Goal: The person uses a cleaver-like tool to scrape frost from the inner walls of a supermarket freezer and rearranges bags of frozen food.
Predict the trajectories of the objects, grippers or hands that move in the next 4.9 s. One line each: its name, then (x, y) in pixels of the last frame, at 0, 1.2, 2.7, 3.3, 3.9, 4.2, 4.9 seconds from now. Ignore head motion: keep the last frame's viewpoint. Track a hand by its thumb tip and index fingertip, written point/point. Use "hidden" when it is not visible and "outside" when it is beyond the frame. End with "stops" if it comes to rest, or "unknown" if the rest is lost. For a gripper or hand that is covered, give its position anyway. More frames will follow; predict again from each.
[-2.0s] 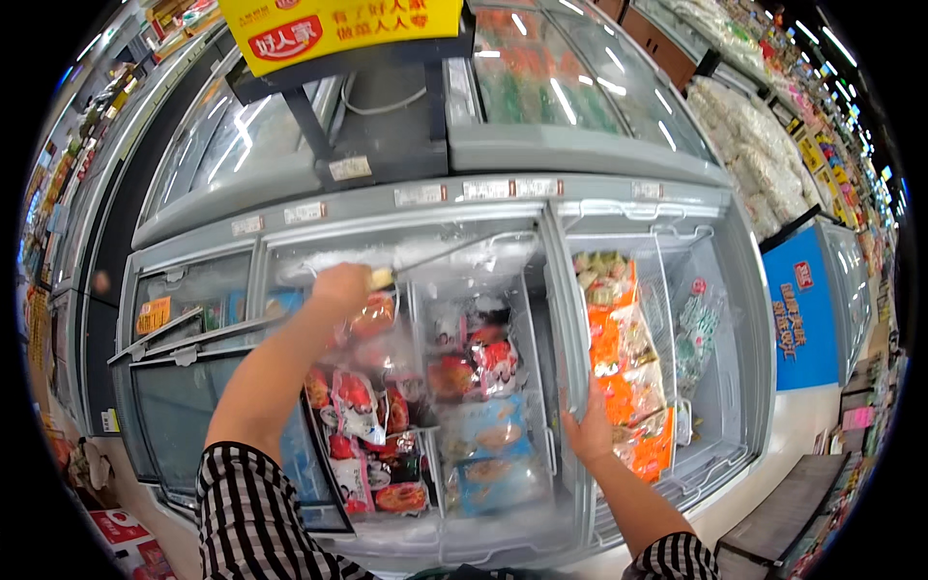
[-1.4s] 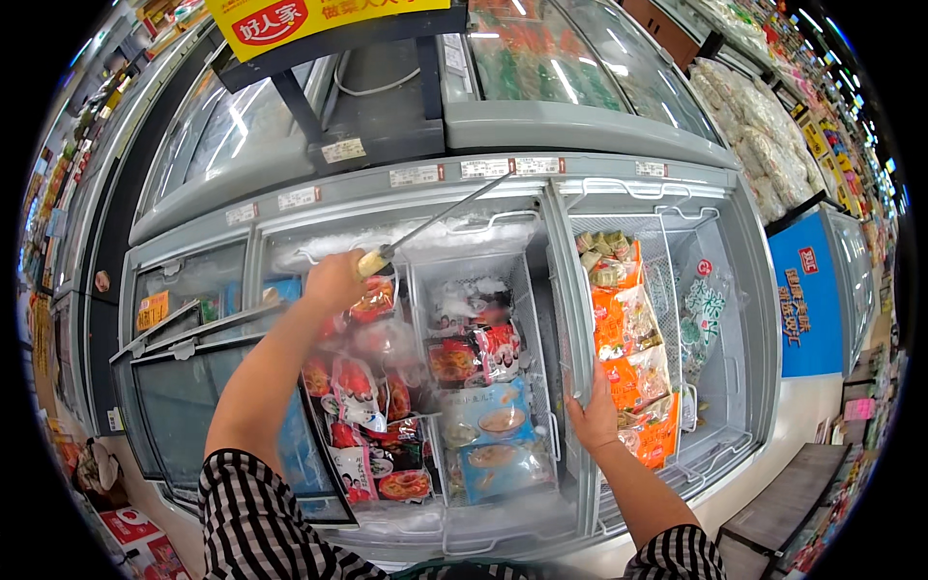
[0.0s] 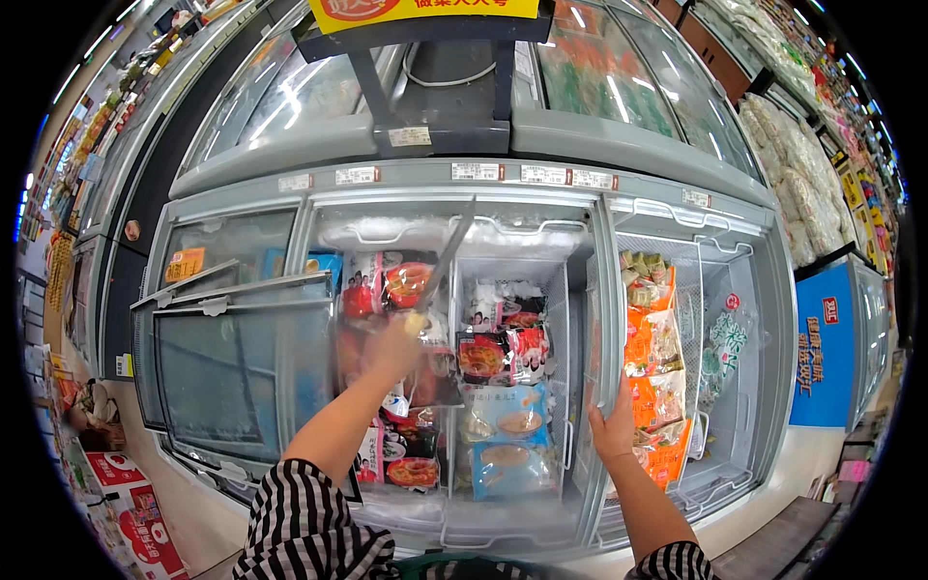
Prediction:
steel cleaver with pale yellow handle: (442, 267) (441, 264) (445, 280) (505, 334) (562, 307) (579, 315) (565, 322)
left hand: (416, 346)/(406, 326) (427, 345)/(417, 331) (444, 349)/(432, 340) (479, 412)/(469, 394) (476, 433)/(463, 394) (466, 445)/(459, 413) (484, 413)/(477, 382)
right hand: (592, 408)/(626, 372) (590, 406)/(625, 370) (592, 405)/(628, 369) (465, 390)/(494, 367) (537, 321)/(532, 328) (547, 329)/(540, 338) (537, 340)/(531, 346)

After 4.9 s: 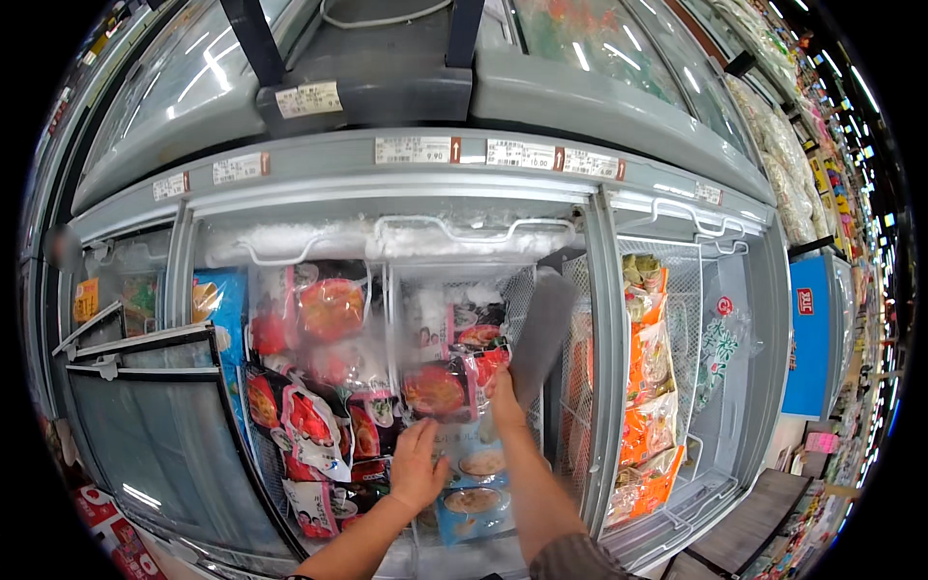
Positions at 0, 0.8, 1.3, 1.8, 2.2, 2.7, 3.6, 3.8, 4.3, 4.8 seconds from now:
steel cleaver with pale yellow handle: (536, 339) (513, 358) (462, 332) (449, 358) (451, 318) (496, 314) (445, 298) (479, 308) (452, 296) (465, 324)
left hand: (446, 461)/(433, 426) (468, 438)/(453, 411) (460, 447)/(453, 425) (454, 462)/(446, 442) (456, 457)/(441, 441) (459, 462)/(449, 450) (471, 477)/(463, 470) (469, 477)/(461, 472) (478, 494)/(470, 486) (480, 497)/(473, 488)
right hand: (503, 362)/(495, 370) (474, 388)/(465, 403) (439, 368)/(433, 382) (419, 412)/(417, 416) (457, 358)/(463, 357) (456, 348)/(458, 353) (459, 340)/(467, 340) (457, 348)/(461, 344) (463, 337)/(469, 338) (460, 361)/(462, 352)

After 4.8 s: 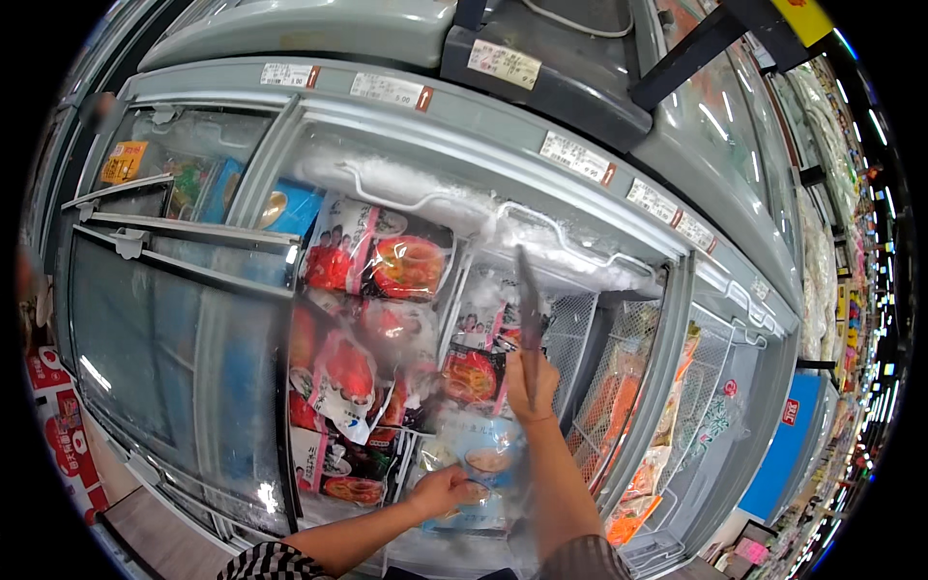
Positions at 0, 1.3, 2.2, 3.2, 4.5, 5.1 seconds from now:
steel cleaver with pale yellow handle: (529, 325) (553, 308) (575, 340) (558, 324) (567, 332) (574, 361)
left hand: (471, 489)/(463, 479) (473, 500)/(467, 491) (472, 498)/(467, 491) (474, 497)/(468, 489) (481, 402)/(475, 369) (473, 411)/(473, 374)
right hand: (513, 357)/(516, 350) (542, 343)/(547, 345) (536, 355)/(534, 350) (528, 348)/(530, 352) (511, 346)/(498, 358) (505, 363)/(489, 374)

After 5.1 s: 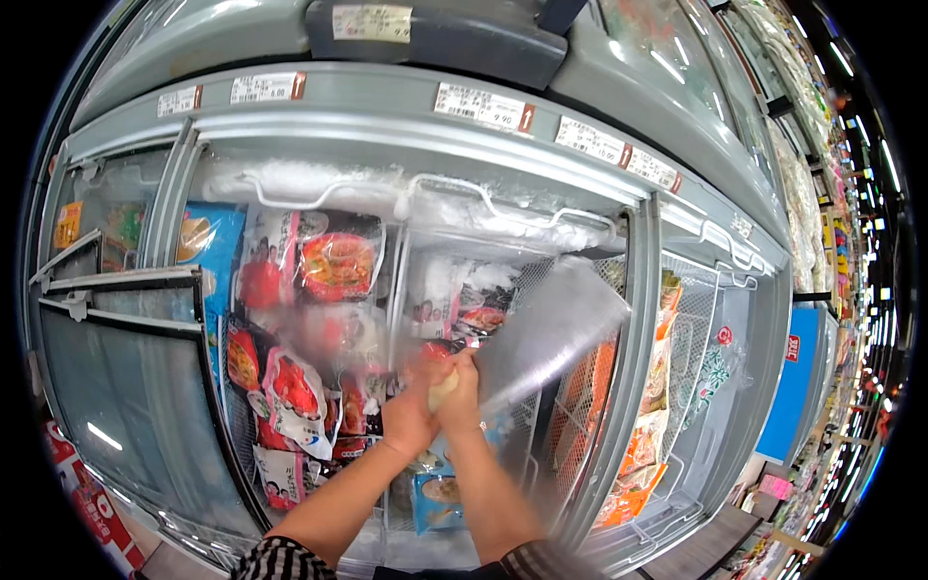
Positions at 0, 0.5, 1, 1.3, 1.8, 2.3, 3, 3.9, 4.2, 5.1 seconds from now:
steel cleaver with pale yellow handle: (539, 336) (497, 304) (466, 317) (487, 353) (419, 438) (416, 469) (464, 366) (504, 329) (478, 303) (439, 253)
left hand: (441, 407)/(432, 368) (431, 398)/(411, 349) (442, 415)/(424, 391) (470, 455)/(446, 436) (444, 536)/(444, 528) (439, 549)/(431, 533) (485, 464)/(489, 436) (431, 426)/(414, 388) (434, 390)/(416, 366) (340, 316)/(337, 285)
right hand: (461, 352)/(446, 366) (446, 332)/(436, 350) (434, 344)/(423, 358) (450, 390)/(445, 401) (406, 494)/(427, 480) (536, 461)/(566, 425) (591, 392)/(646, 347) stops

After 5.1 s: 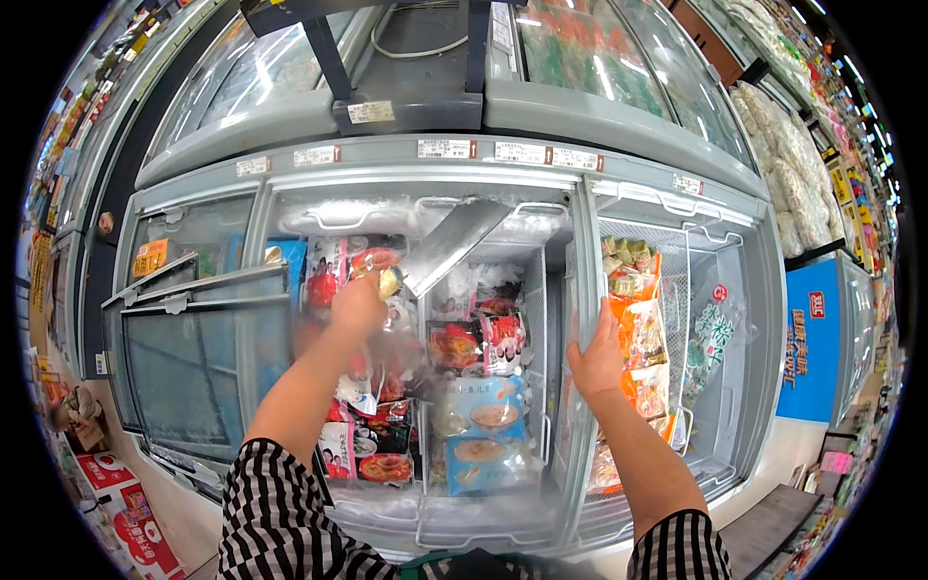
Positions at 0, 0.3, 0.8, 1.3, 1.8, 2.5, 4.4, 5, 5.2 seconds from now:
steel cleaver with pale yellow handle: (442, 251) (498, 239) (508, 238) (405, 250) (498, 242) (382, 287) (359, 266) (417, 368) (438, 419)
left hand: (379, 300)/(375, 281) (425, 285)/(423, 273) (437, 286)/(438, 272) (376, 324)/(357, 297) (450, 307)/(432, 285) (383, 356)/(374, 352) (386, 347)/(377, 341) (422, 424)/(408, 413) (442, 468)/(429, 457)
right hand: (574, 345)/(611, 301) (573, 343)/(610, 298) (573, 341)/(610, 297) (573, 344)/(611, 299) (578, 341)/(610, 296) (578, 340)/(611, 296) (578, 342)/(612, 297) (585, 335)/(618, 292) (585, 328)/(617, 287)

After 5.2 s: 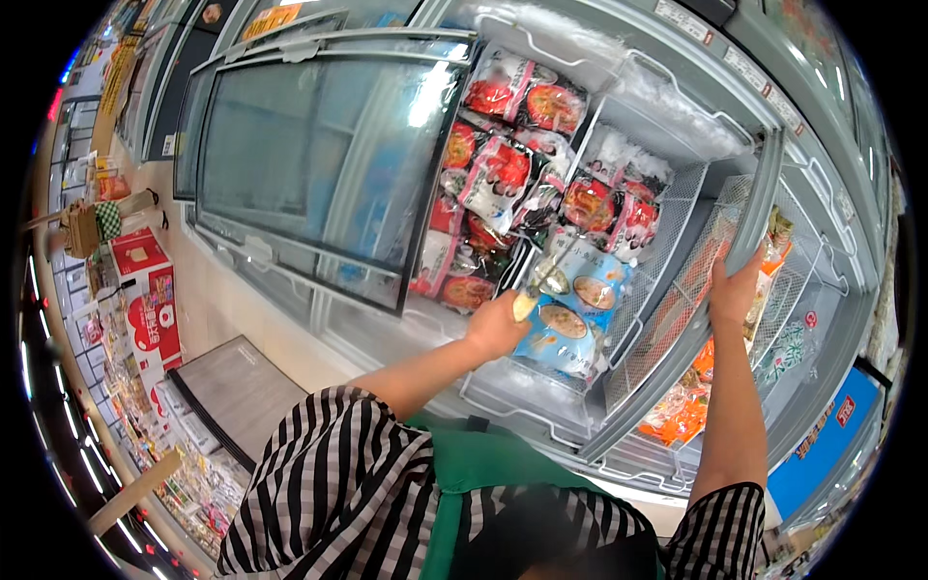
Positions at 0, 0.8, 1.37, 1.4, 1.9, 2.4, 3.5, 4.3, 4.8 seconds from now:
steel cleaver with pale yellow handle: (547, 270) (550, 281) (553, 198) (553, 181) (536, 62) (543, 58) (510, 51) (541, 67) (595, 93)
left hand: (526, 322)/(516, 306) (524, 354)/(513, 337) (534, 276)/(524, 257) (534, 264)/(523, 245) (543, 140)/(531, 135) (551, 143)/(537, 140) (543, 143)/(530, 136) (557, 152)/(548, 147) (581, 174)/(575, 165)

